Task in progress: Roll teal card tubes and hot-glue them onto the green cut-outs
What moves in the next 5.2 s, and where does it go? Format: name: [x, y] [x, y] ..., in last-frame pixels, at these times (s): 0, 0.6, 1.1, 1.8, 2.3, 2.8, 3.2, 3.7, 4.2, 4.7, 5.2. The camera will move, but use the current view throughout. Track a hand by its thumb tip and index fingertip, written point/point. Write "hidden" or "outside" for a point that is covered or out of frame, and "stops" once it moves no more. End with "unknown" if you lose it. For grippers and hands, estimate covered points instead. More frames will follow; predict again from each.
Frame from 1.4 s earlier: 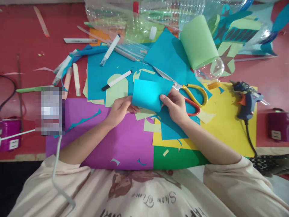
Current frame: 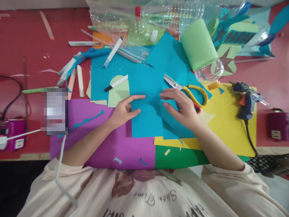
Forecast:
scissors with red and yellow handles: [183, 90] [183, 92] [190, 95] [205, 118] [196, 117] [192, 117] stops
left hand: [142, 111]/[146, 99] [137, 112]/[141, 98] [137, 114]/[140, 97] [136, 117]/[139, 98] [137, 118]/[140, 99] [137, 118]/[140, 99] [138, 117]/[142, 99] stops
right hand: [164, 105]/[157, 98] [180, 100]/[181, 85] [188, 101]/[183, 91] [197, 123]/[195, 114] [188, 125]/[186, 115] [184, 125]/[182, 115] [181, 123]/[180, 114] [181, 123]/[180, 115] [182, 124]/[180, 116] [184, 124]/[182, 116] [183, 127]/[180, 116]

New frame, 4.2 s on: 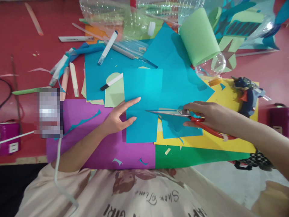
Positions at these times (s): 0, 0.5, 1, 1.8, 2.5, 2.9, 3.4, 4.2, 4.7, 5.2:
teal card sheet: [143, 104] [144, 105] [144, 105] [145, 109] [147, 111] [147, 110] [147, 109] stops
scissors with red and yellow handles: [191, 115] [192, 116] [191, 116] [194, 119] [189, 120] [187, 120] [186, 118] [181, 119] stops
left hand: [136, 117]/[140, 98] [137, 117]/[141, 99] [137, 117]/[141, 98] [138, 123]/[143, 102] [140, 125]/[145, 103] [141, 124]/[145, 102] [141, 122]/[145, 100] [143, 122]/[146, 101] [144, 123]/[148, 102] [144, 122]/[149, 102]
right hand: [182, 122]/[179, 114] [184, 123]/[182, 113] [183, 125]/[180, 114] [187, 129]/[182, 119] [182, 130]/[179, 121] [180, 129]/[177, 120] [183, 126]/[177, 117] [173, 127]/[172, 116] [172, 127]/[173, 117] [174, 125]/[173, 114]

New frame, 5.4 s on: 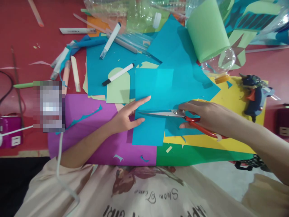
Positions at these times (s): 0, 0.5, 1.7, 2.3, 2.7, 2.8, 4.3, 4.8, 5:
teal card sheet: [152, 104] [153, 104] [129, 76] [154, 123] [148, 117] [153, 108] [149, 110] stops
scissors with red and yellow handles: [184, 116] [180, 117] [197, 89] stops
left hand: [146, 119]/[151, 97] [146, 119]/[153, 98] [130, 97]/[131, 83] [148, 123]/[150, 99] [141, 112]/[138, 91] [138, 104]/[136, 98] [144, 101]/[150, 98] stops
right hand: [176, 124]/[175, 111] [172, 125]/[172, 114] [194, 97]/[196, 85] [177, 101]/[170, 99] [152, 105]/[152, 107] [158, 99]/[161, 99] [157, 99]/[153, 98] [162, 95]/[154, 98] [160, 95]/[152, 100]

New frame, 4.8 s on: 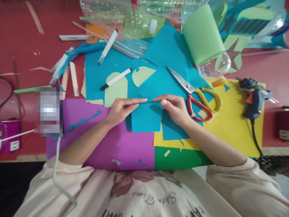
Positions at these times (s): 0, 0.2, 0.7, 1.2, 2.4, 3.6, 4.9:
left hand: [139, 105]/[147, 101] [141, 106]/[148, 103] [146, 113]/[149, 101] [145, 108]/[147, 104] [145, 106]/[146, 104] [147, 110]/[147, 109] [145, 104]/[145, 103]
right hand: [159, 100]/[151, 103] [157, 101]/[150, 104] [151, 106]/[147, 106] [151, 108]/[147, 105] [151, 106]/[149, 105] [149, 110]/[146, 111] [153, 105]/[149, 103]

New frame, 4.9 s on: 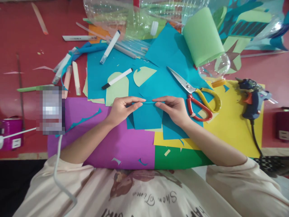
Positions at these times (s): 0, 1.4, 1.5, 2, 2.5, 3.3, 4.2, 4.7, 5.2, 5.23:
teal card sheet: [148, 115] [148, 118] [149, 116] [148, 112] [146, 118] stops
left hand: [145, 103]/[146, 102] [145, 106]/[146, 106] [143, 104]/[144, 104] [139, 99]/[140, 101] [144, 106]/[145, 106] [147, 109]/[147, 109] stops
right hand: [153, 104]/[150, 102] [151, 106]/[149, 108] [153, 105]/[151, 106] [157, 99]/[155, 101] [154, 106]/[151, 107] [150, 109]/[148, 108] [151, 108]/[150, 108] [152, 108]/[150, 108] [154, 112]/[149, 114] [154, 111]/[149, 113]

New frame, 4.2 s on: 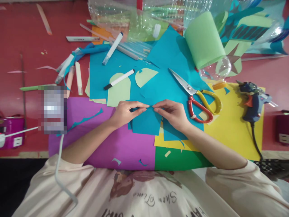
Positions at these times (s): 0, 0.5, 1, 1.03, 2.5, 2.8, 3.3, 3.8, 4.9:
left hand: [147, 110]/[150, 108] [148, 110]/[150, 109] [148, 111]/[150, 110] [148, 111]/[150, 110] [148, 110]/[149, 109] [148, 109]/[148, 107] [148, 109]/[148, 107] [148, 108]/[149, 106] [145, 104]/[149, 102]

